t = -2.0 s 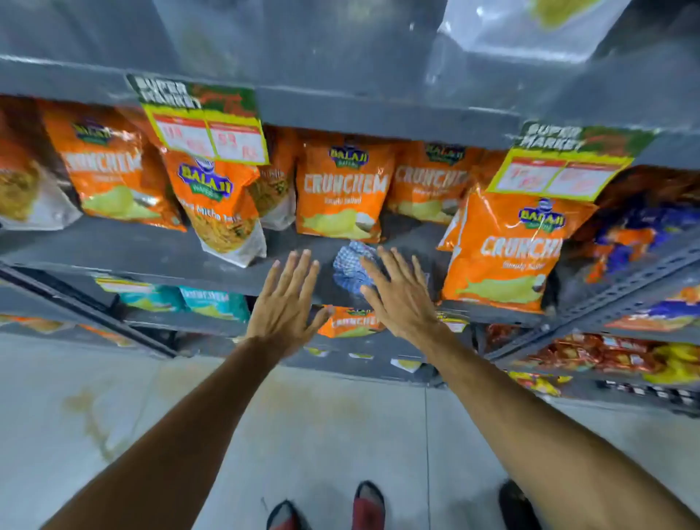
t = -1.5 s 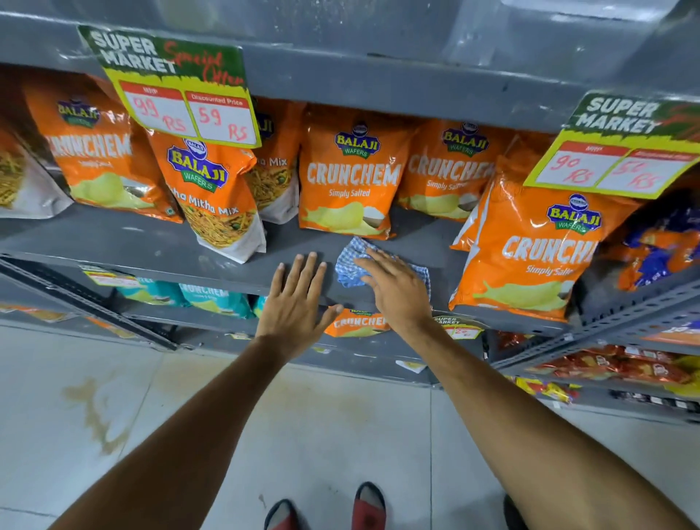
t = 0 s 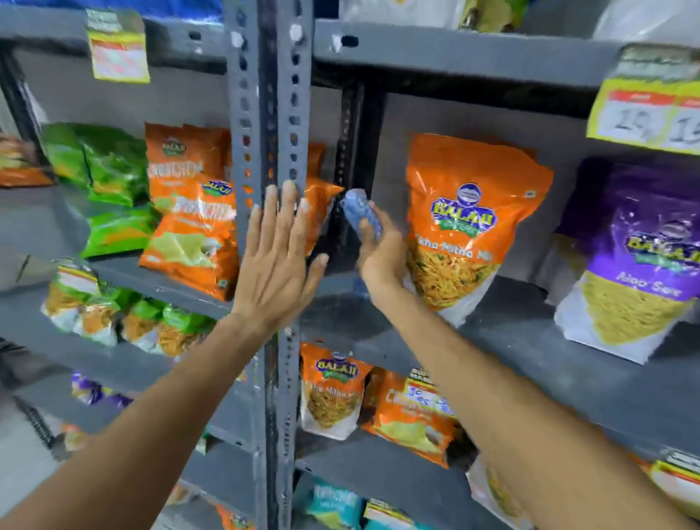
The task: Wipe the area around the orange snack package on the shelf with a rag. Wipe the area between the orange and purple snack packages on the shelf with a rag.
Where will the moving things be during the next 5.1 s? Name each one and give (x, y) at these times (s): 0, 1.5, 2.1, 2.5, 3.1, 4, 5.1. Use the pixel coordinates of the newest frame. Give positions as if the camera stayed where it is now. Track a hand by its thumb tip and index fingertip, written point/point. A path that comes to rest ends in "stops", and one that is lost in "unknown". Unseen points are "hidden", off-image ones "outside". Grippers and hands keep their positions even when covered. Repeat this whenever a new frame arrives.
blue checkered rag: (361, 219) (360, 270) (402, 347) (522, 350) (495, 280) (538, 346) (511, 370)
left hand: (319, 248)/(297, 195) (304, 245)/(292, 202) (369, 307)/(365, 257) (410, 338)/(363, 301) stops
right hand: (362, 217)/(367, 208) (334, 265)/(328, 261) (380, 347)/(359, 329) (521, 354)/(500, 332) (495, 271)/(485, 262) (542, 344)/(519, 324) (489, 376)/(480, 340)

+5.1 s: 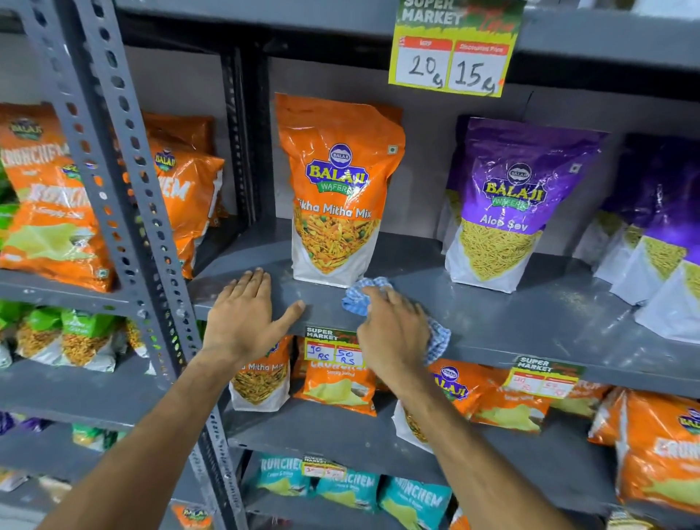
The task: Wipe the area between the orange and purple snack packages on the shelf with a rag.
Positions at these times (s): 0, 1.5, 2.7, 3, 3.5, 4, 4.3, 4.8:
blue checkered rag: (392, 314) (608, 292) (569, 335) (567, 330) (561, 329) (497, 353) (504, 316) (523, 324)
left hand: (299, 303)/(261, 274) (489, 343)/(435, 285) (468, 353)/(432, 288) (464, 350)/(425, 286) stops
right hand: (373, 322)/(369, 293) (609, 283)/(588, 260) (563, 322)/(541, 302) (551, 333)/(539, 300) (557, 321)/(538, 296) (495, 352)/(468, 335) (499, 308)/(479, 287) (513, 315)/(494, 292)

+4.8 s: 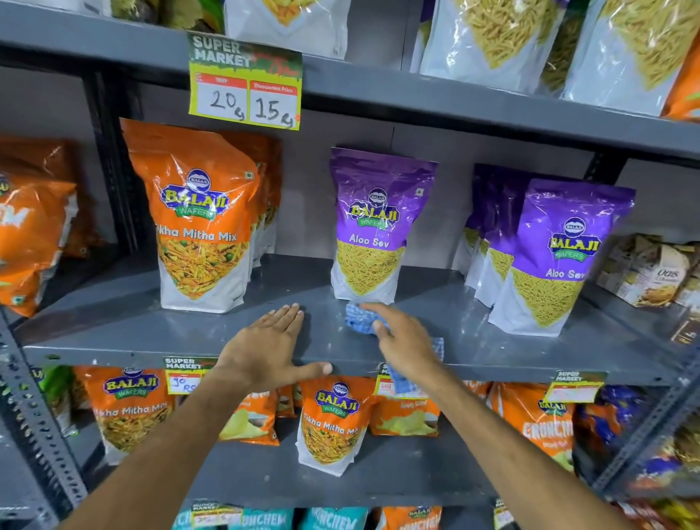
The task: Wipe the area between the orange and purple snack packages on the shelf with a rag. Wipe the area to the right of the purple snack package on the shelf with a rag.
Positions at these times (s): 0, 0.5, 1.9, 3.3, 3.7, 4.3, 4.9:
blue checkered rag: (385, 333) (389, 357) hidden (631, 362) (601, 384) (599, 332) (606, 335)
left hand: (329, 364)/(301, 303) (356, 380)/(338, 319) (525, 373)/(475, 310) stops
right hand: (377, 325)/(361, 305) (388, 358)/(363, 340) (532, 279)/(512, 273) (626, 362)/(607, 332) (598, 374)/(579, 338) (577, 318)/(548, 300) (601, 336)/(570, 318)

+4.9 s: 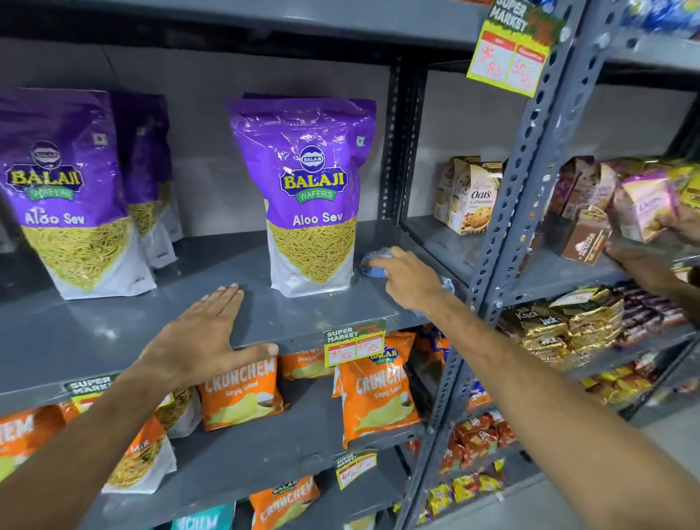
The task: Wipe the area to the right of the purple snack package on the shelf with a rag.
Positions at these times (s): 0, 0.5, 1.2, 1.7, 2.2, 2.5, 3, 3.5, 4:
blue checkered rag: (400, 275) (374, 333) (358, 310) (383, 298) (389, 297) (380, 318) (369, 319) (366, 323) (295, 337)
left hand: (273, 347)/(240, 283) (273, 347)/(240, 283) (273, 346)/(240, 285) (274, 346)/(240, 284) (274, 346)/(240, 285) (274, 347)/(242, 286) (318, 342)/(304, 289) (313, 341)/(298, 287) (223, 364)/(195, 298)
right hand: (394, 277)/(368, 263) (358, 316)/(344, 288) (354, 287)/(334, 263) (375, 280)/(355, 271) (379, 283)/(355, 268) (361, 314)/(352, 280) (349, 312)/(337, 282) (350, 320)/(339, 280) (269, 326)/(263, 293)

